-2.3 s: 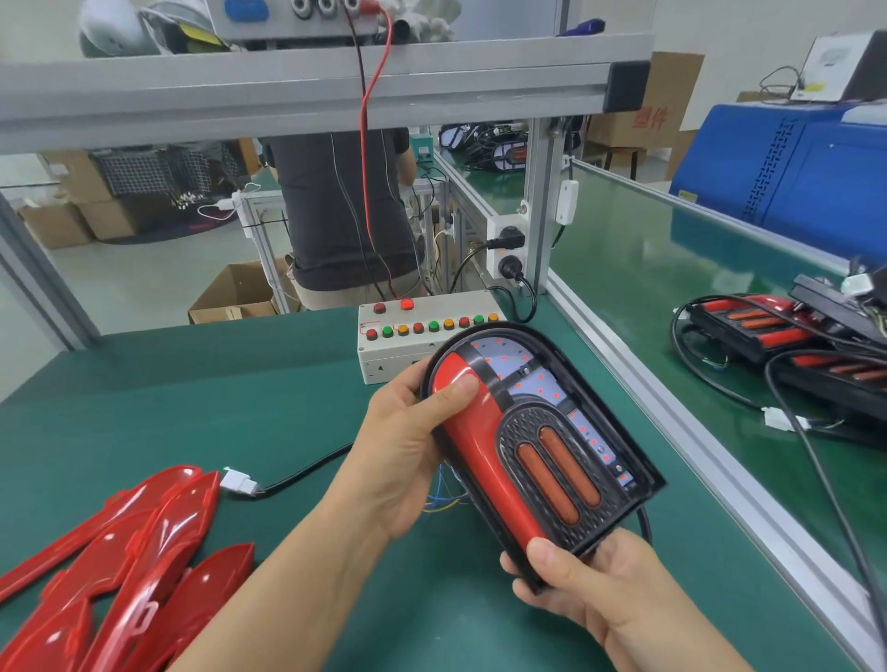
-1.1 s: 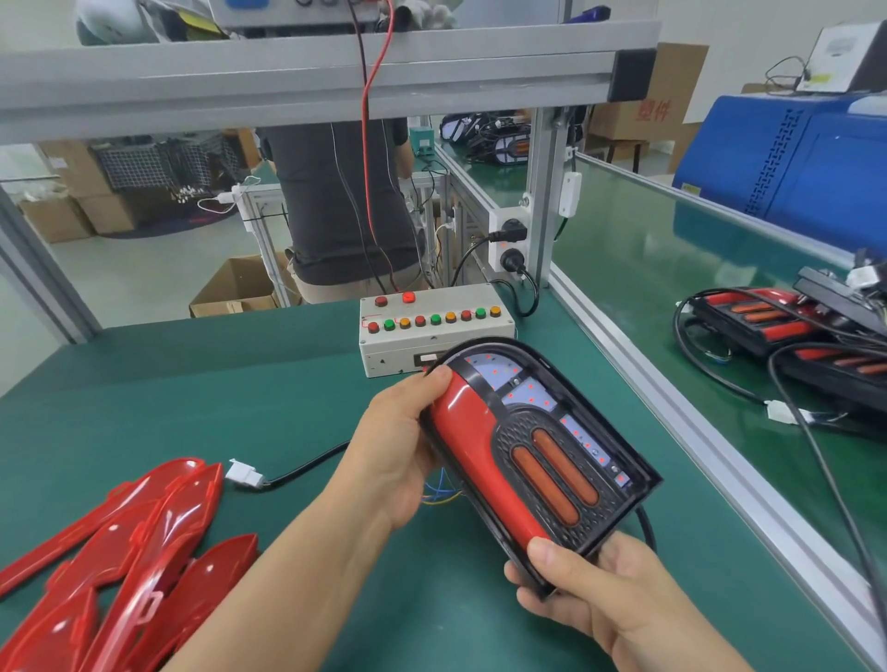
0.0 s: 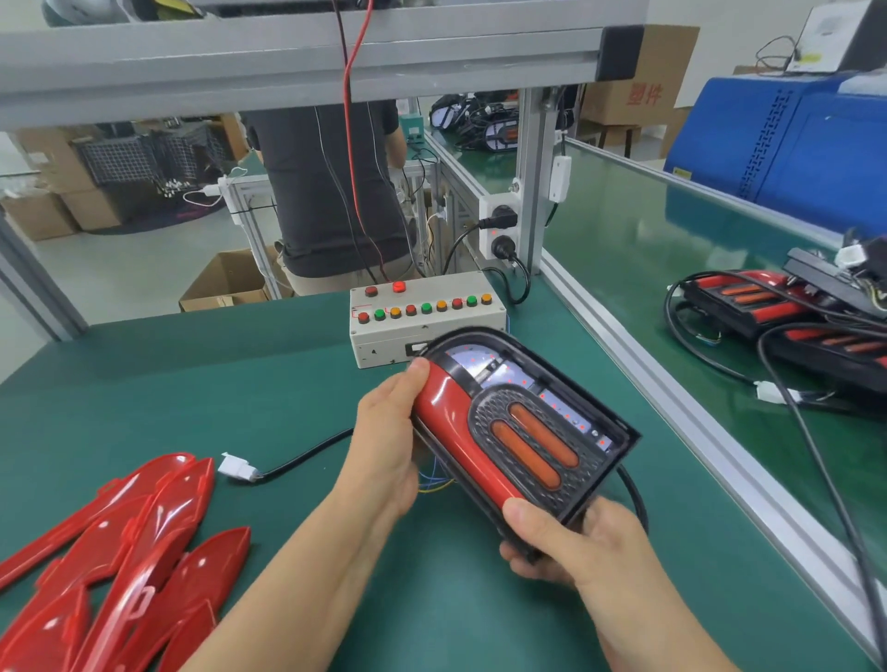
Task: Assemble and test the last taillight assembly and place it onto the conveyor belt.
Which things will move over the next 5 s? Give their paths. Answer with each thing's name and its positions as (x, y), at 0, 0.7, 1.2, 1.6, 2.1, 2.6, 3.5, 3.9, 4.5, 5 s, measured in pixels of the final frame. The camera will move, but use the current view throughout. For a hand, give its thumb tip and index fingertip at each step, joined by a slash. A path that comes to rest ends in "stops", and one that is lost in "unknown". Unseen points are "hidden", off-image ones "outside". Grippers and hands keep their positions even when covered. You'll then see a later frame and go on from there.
black and red taillight assembly with cable: (521, 436) (495, 436) (488, 445) (482, 453) (472, 465) (472, 465) (524, 437) (521, 442) (528, 462) (533, 459)
curved red lens cover: (97, 507) (97, 507) (97, 507) (91, 486) (84, 462) (436, 345) (544, 376) (542, 379) (553, 405) (559, 410)
left hand: (428, 358)/(456, 378) (118, 407)/(123, 390) unknown
right hand: (483, 548)/(497, 509) (519, 497)/(505, 506) unknown

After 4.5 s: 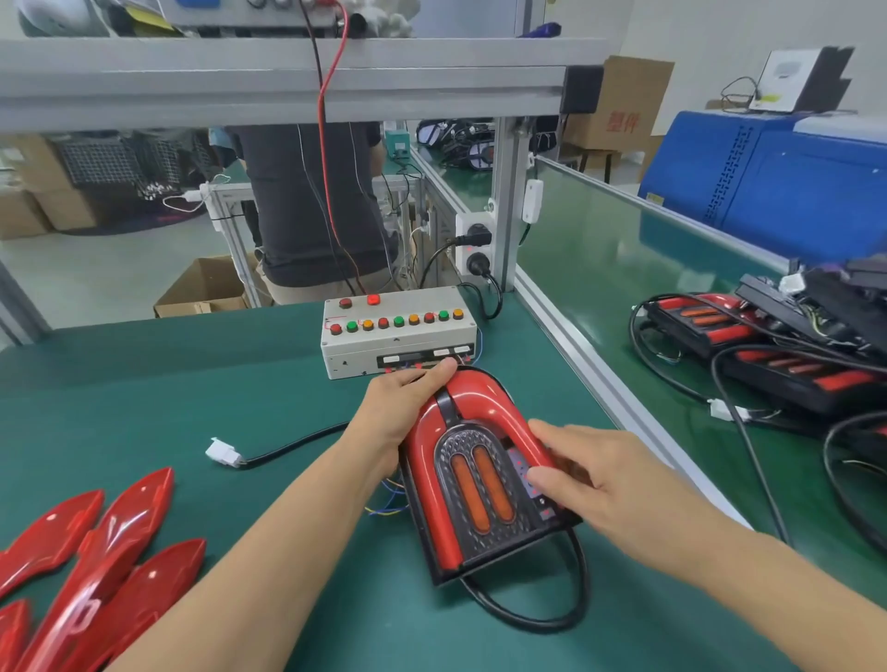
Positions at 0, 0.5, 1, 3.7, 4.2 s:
black and red taillight assembly with cable: (481, 475) (486, 473) (495, 476) hidden (588, 307)
curved red lens cover: (510, 420) (518, 425) (526, 427) hidden (649, 295)
left hand: (459, 361)/(458, 381) (461, 362)/(459, 378) (468, 364)/(471, 373) (417, 452)/(437, 436) (441, 480)/(439, 436)
right hand: (524, 464)/(516, 461) (532, 469)/(538, 399) (538, 480)/(520, 466) unknown

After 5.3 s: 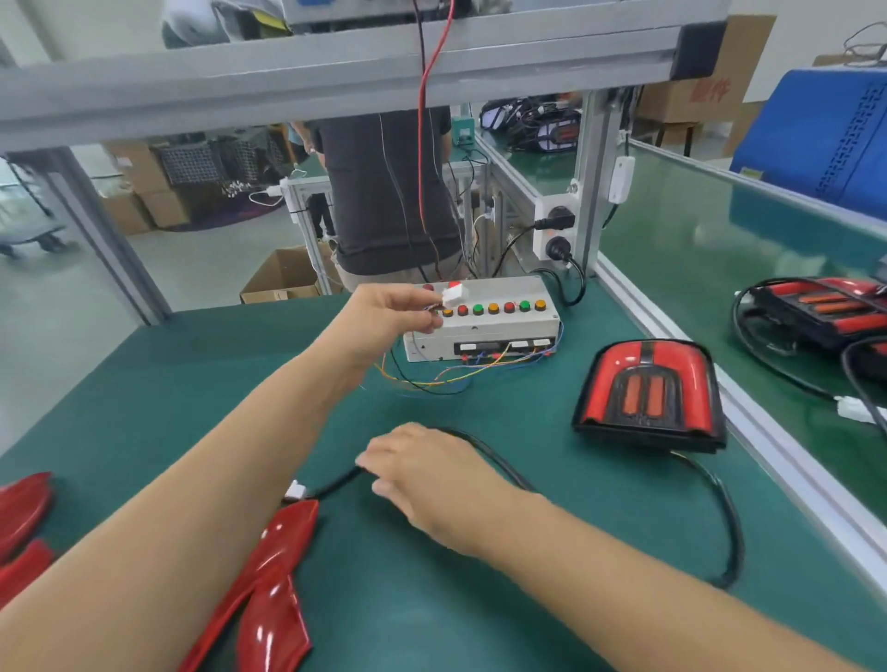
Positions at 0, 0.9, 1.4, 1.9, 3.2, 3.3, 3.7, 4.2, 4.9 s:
black and red taillight assembly with cable: (649, 395) (649, 395) (649, 395) (649, 395) (660, 388) (647, 390) (623, 363) (626, 355) (615, 354)
curved red lens cover: (696, 384) (696, 384) (696, 384) (696, 384) (698, 372) (682, 370) (665, 351) (664, 344) (652, 341)
white test connector with coloured wires: (452, 295) (461, 330) (441, 322) (441, 347) (431, 358) stops
left hand: (429, 323)/(442, 304) (442, 333)/(452, 324) (428, 333)/(434, 320) (429, 351)/(436, 339) (581, 562)/(615, 551) (593, 539)/(604, 525) (552, 502)/(550, 499) (468, 321)/(487, 316) (412, 341)/(408, 302)
right hand: (374, 470)/(364, 453) (491, 332)/(484, 351) (492, 309)/(486, 352) (465, 332)/(463, 371) (670, 372)/(664, 375) (656, 373)/(646, 375) (645, 357)/(637, 344) (667, 347)/(628, 349) (667, 346)/(613, 352)

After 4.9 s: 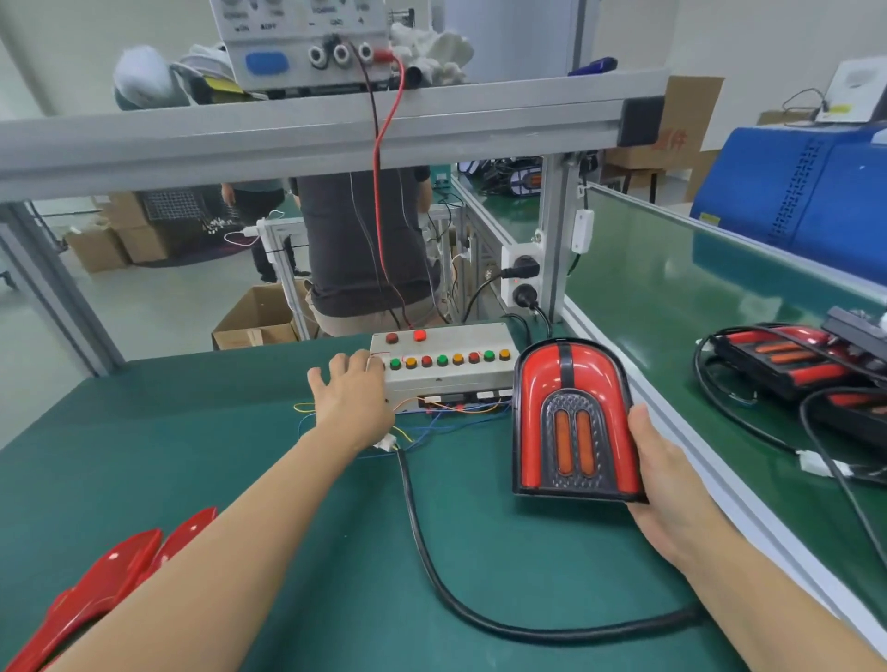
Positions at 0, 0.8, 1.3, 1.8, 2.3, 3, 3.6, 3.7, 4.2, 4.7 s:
black and red taillight assembly with cable: (575, 423) (589, 419) (584, 418) (585, 416) (588, 418) (591, 419) (593, 416) (591, 417) (602, 460) (589, 451)
curved red lens cover: (614, 406) (630, 402) (625, 400) (625, 400) (628, 404) (633, 406) (635, 404) (633, 405) (642, 447) (627, 438)
white test connector with coloured wires: (381, 441) (381, 441) (381, 441) (381, 441) (381, 441) (381, 441) (381, 441) (381, 441) (378, 457) (375, 471)
left hand: (377, 395)/(375, 354) (442, 406)/(450, 335) (494, 408)/(477, 339) (498, 411)/(488, 346) (487, 410)/(491, 349) (492, 409)/(492, 348) (477, 380)/(493, 348) (476, 378)/(493, 348) (469, 379)/(492, 345) (358, 467)/(404, 447)
right hand: (633, 405)/(582, 408) (648, 406)/(598, 404) (643, 406)/(593, 405) (642, 401)/(591, 399) (645, 406)/(596, 403) (649, 405)/(596, 403) (652, 404)/(601, 399) (652, 405)/(602, 400) (654, 426)/(619, 435) (638, 415)/(618, 437)

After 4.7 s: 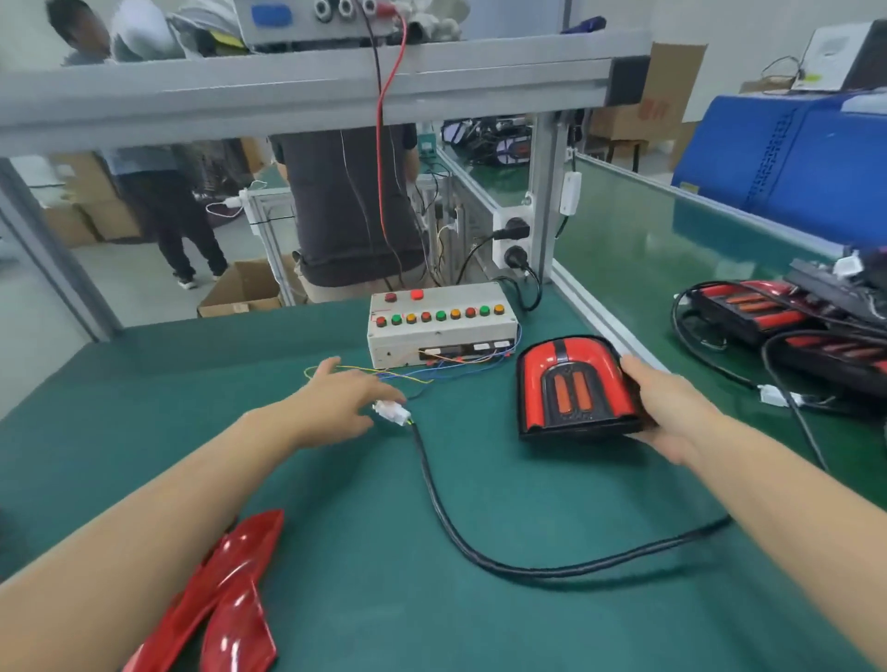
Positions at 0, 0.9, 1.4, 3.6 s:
white test connector with coloured wires: (385, 409) (398, 422) (347, 407) hidden
left hand: (365, 413)/(406, 395) (375, 431)/(409, 405) (320, 415)/(347, 407) unknown
right hand: (619, 357)/(601, 377) (402, 439)/(421, 448) (424, 395)/(456, 417) unknown

